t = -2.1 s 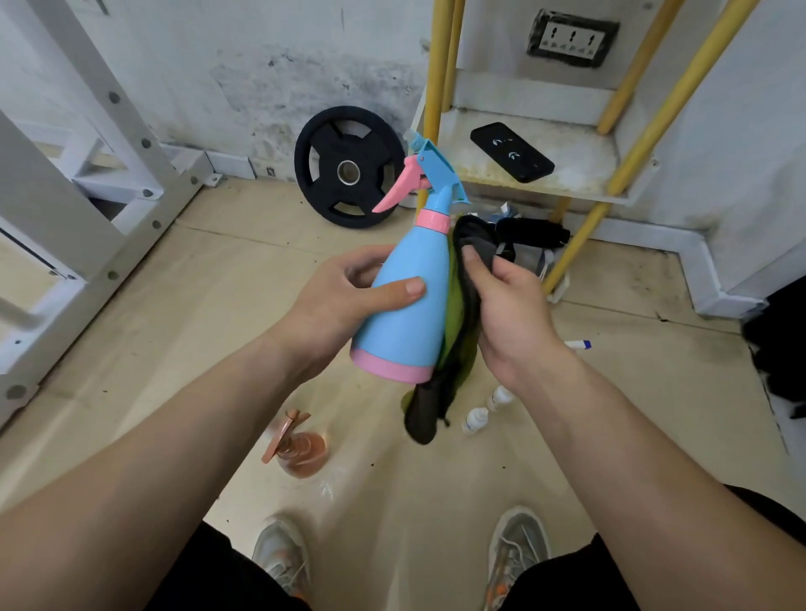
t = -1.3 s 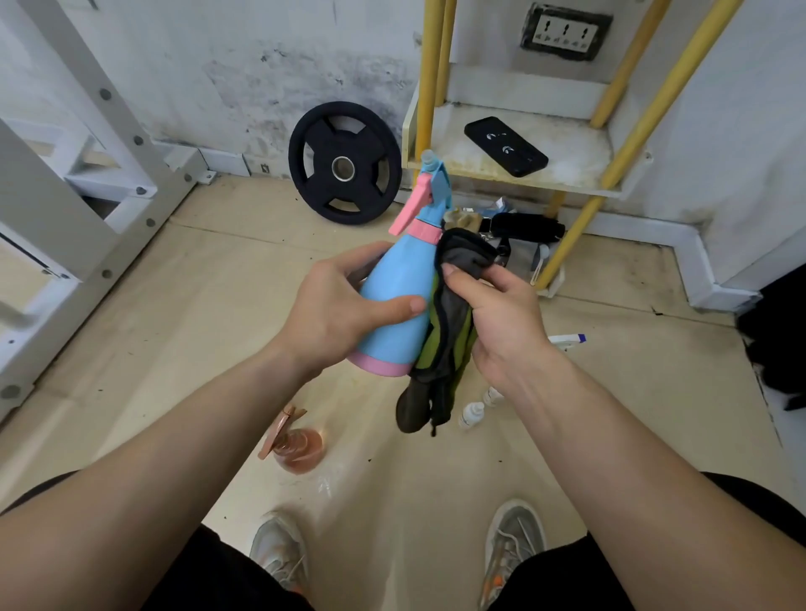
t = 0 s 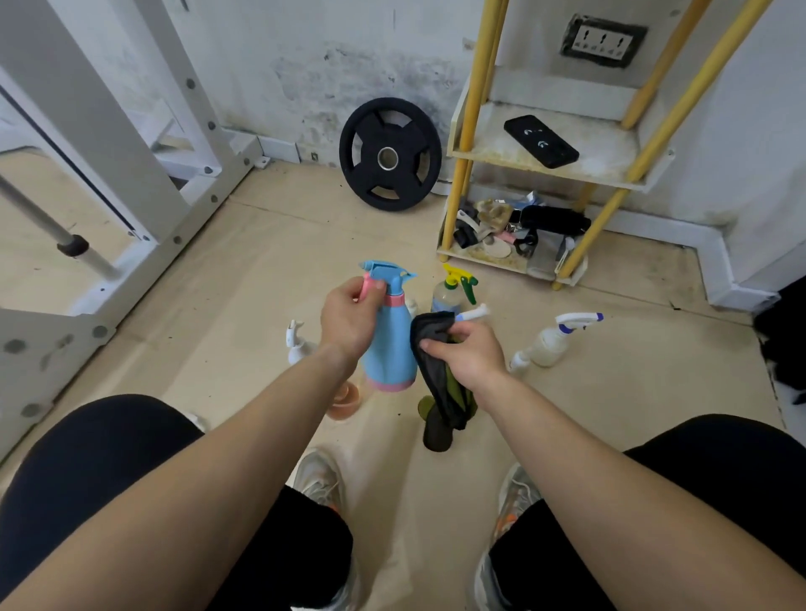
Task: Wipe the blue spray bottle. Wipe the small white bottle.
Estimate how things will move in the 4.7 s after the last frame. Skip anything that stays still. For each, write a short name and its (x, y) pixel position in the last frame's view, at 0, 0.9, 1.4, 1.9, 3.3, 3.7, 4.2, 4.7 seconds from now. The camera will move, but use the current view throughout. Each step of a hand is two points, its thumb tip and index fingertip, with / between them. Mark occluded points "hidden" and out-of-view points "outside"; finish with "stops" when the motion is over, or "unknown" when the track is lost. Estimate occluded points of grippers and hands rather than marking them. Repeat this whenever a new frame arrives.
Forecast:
blue spray bottle with pink trigger: (390, 333) (378, 336) (364, 346) stops
green and dark gray cloth: (441, 378) (424, 395) (423, 395) (442, 382) (442, 391) (445, 390) (449, 367) (511, 241)
small white bottle: hidden (410, 311) (410, 311) (410, 311) (410, 311) (411, 307) (405, 296) (436, 223)
left hand: (380, 281)/(389, 299) (378, 316)/(370, 305) (354, 328)/(343, 325) (445, 346)/(440, 359) (422, 355)/(424, 360) (424, 315)/(408, 299) (418, 293)/(394, 282) (440, 206)/(440, 213)
right hand: (421, 341)/(430, 334) (405, 360)/(414, 361) (405, 360)/(414, 362) (441, 341)/(442, 343) (434, 383)/(440, 372) (440, 383)/(446, 375) (438, 359)/(447, 345) (490, 236)/(506, 205)

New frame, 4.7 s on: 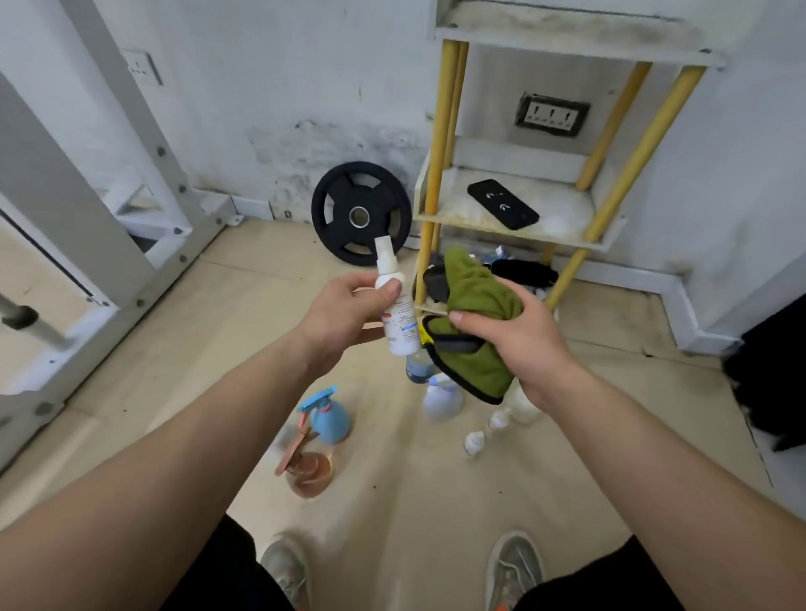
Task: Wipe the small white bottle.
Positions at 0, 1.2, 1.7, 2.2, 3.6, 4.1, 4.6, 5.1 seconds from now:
green and dark gray cloth: (471, 321) (455, 303) (463, 286) (428, 303) (467, 304) (460, 301) (461, 295) (465, 296)
small white bottle: (395, 302) (422, 275) (435, 288) (404, 271) (429, 305) (426, 278) (432, 278) (441, 285)
left hand: (398, 285)/(399, 290) (420, 272)/(430, 261) (439, 292)/(446, 278) (408, 265)/(418, 255) (432, 297)/(438, 275) (418, 272)/(431, 263) (418, 270)/(424, 260) (433, 280)/(439, 284)
right hand: (449, 318)/(464, 285) (441, 272)/(443, 265) (453, 252)/(469, 235) (418, 312)/(432, 270) (451, 272)/(453, 260) (455, 263)/(450, 259) (458, 260)/(454, 249) (467, 251)/(463, 243)

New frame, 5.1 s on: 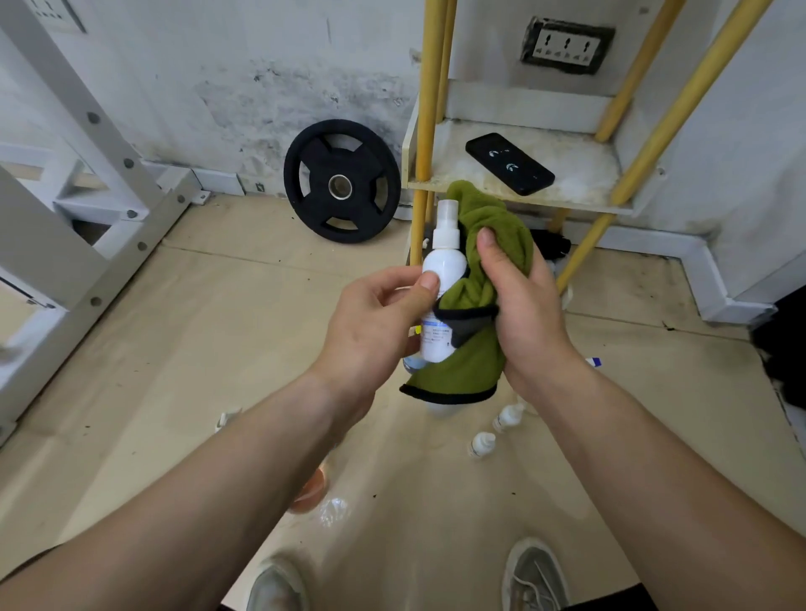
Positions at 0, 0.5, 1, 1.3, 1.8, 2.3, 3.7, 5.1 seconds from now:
green and dark gray cloth: (476, 296) (436, 319) (470, 309) (436, 334) (474, 295) (495, 293) (509, 278) (504, 290)
small white bottle: (442, 283) (400, 273) (441, 286) (408, 281) (421, 314) (439, 281) (454, 298) (470, 288)
left hand: (431, 277)/(439, 279) (388, 263)/(398, 266) (420, 272)/(444, 311) (389, 254)/(414, 282) (428, 285)/(447, 310) (416, 296)/(413, 275) (429, 284)/(453, 309) (456, 300)/(487, 302)
right hand: (476, 233)/(470, 222) (418, 282)/(424, 249) (469, 239)/(458, 240) (432, 276)/(423, 276) (456, 258)/(455, 252) (482, 240)/(478, 242) (505, 226)/(470, 233) (516, 217)/(494, 240)

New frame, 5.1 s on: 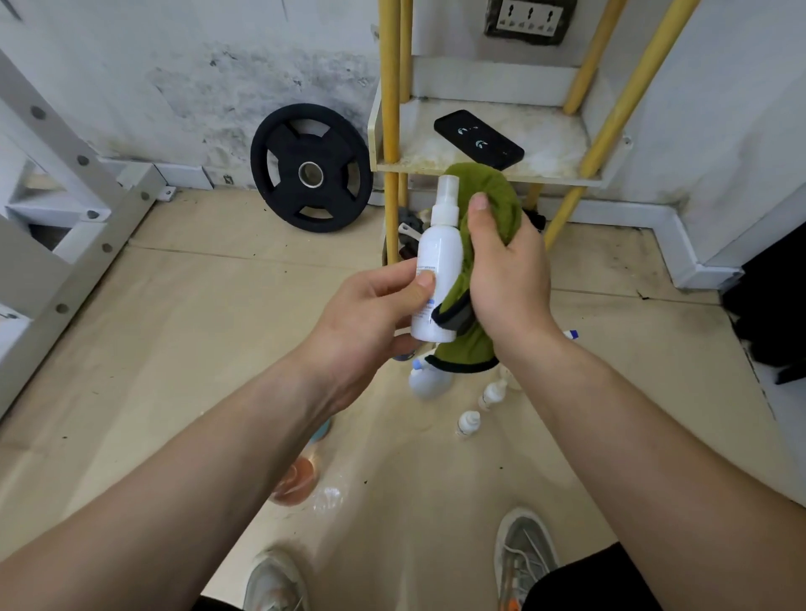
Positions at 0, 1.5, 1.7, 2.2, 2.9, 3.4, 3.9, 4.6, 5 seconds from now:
green and dark gray cloth: (472, 267) (450, 262) (411, 273) (429, 310) (441, 311) (440, 320) (392, 379) (409, 494) (407, 490)
small white bottle: (438, 267) (421, 255) (391, 254) (408, 267) (412, 276) (411, 309) (347, 390) (326, 458) (330, 459)
left hand: (425, 279)/(456, 280) (419, 281)/(432, 253) (401, 278)/(406, 248) (398, 276)/(407, 263) (388, 266)/(401, 272) (422, 281)/(435, 323) (355, 354)/(339, 347) (327, 450)/(327, 446) (327, 455)/(324, 446)
right hand: (480, 191)/(460, 217) (454, 205)/(444, 208) (394, 282)/(424, 242) (424, 258)/(429, 249) (444, 238)/(421, 258) (445, 241)/(420, 261) (381, 301)/(370, 318) (393, 439)/(401, 458) (396, 441)/(401, 462)

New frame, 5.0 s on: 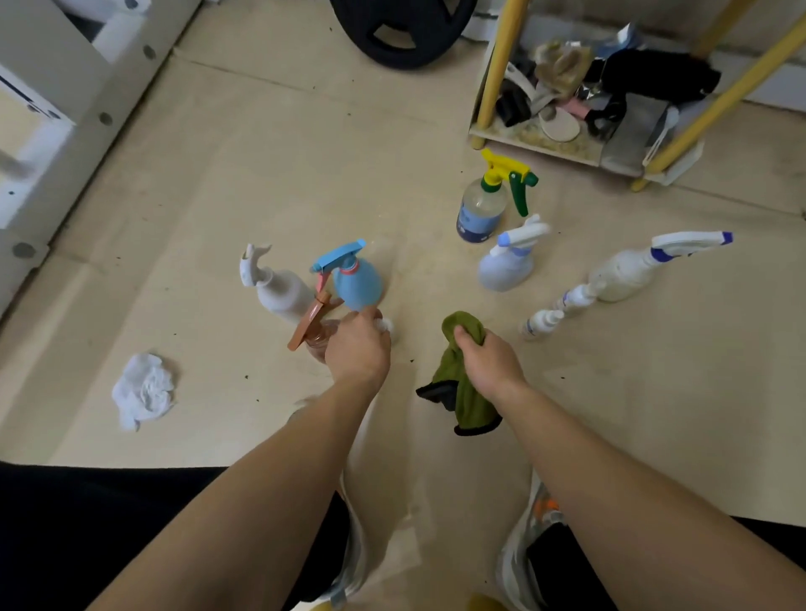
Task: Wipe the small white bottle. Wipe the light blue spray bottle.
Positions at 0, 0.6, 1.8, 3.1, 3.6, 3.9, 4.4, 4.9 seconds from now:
green and dark gray cloth: (461, 375) (487, 367) (565, 377) outside (649, 147) (661, 115) (654, 162) (672, 130)
light blue spray bottle with white trigger: (508, 259) (508, 259) (513, 242) (524, 177) (536, 148) (549, 156) (533, 138) (565, 145)
left hand: (379, 322)/(377, 314) (402, 306)/(381, 295) (526, 196)/(512, 188) (597, 36)/(608, 23) (603, 50)/(613, 0) (599, 58)/(614, 14) (590, 12)/outside outside
right hand: (459, 323)/(458, 347) (489, 307)/(484, 336) (588, 318)/(565, 331) outside outside/(639, 23) outside/(651, 1) outside/(630, 37) outside/(663, 13)

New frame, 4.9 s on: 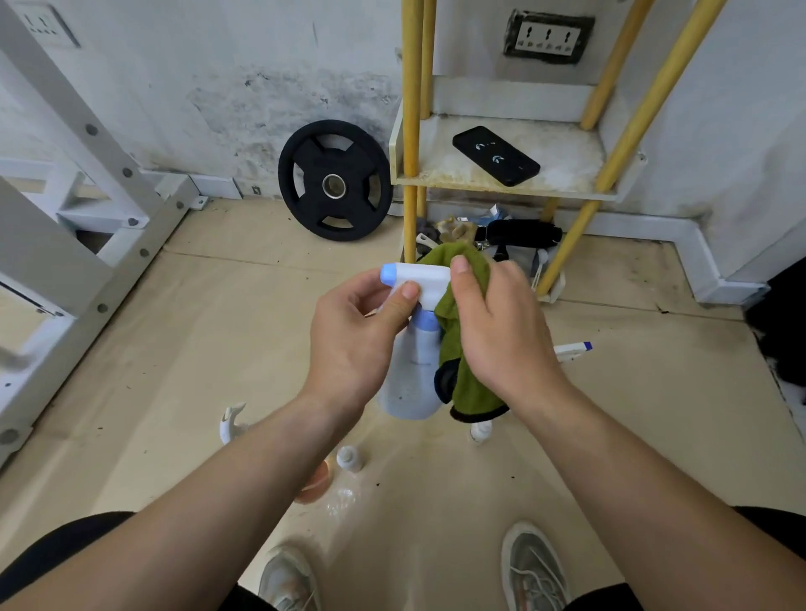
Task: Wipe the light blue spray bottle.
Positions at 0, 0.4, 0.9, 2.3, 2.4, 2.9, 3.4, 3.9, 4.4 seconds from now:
green and dark gray cloth: (461, 338) (453, 300) (444, 333) (461, 345) (462, 342) (507, 305) (420, 323) (464, 386) (477, 390)
light blue spray bottle with white trigger: (416, 345) (432, 356) (427, 322) (440, 320) (439, 320) (420, 357) (437, 396) (411, 346) (411, 337)
left hand: (409, 286)/(414, 274) (420, 307)/(439, 275) (425, 311)/(443, 274) (470, 320)/(451, 276) (469, 327)/(449, 279) (385, 295)/(373, 264) (395, 308)/(397, 298) (371, 291)/(371, 272) (366, 272)/(364, 246)
right hand: (464, 251)/(448, 280) (462, 251)/(457, 246) (464, 256)/(458, 248) (486, 257)/(455, 273) (493, 252)/(460, 266) (557, 221)/(525, 243) (402, 318)/(417, 289) (458, 329)/(461, 349) (478, 331)/(468, 357)

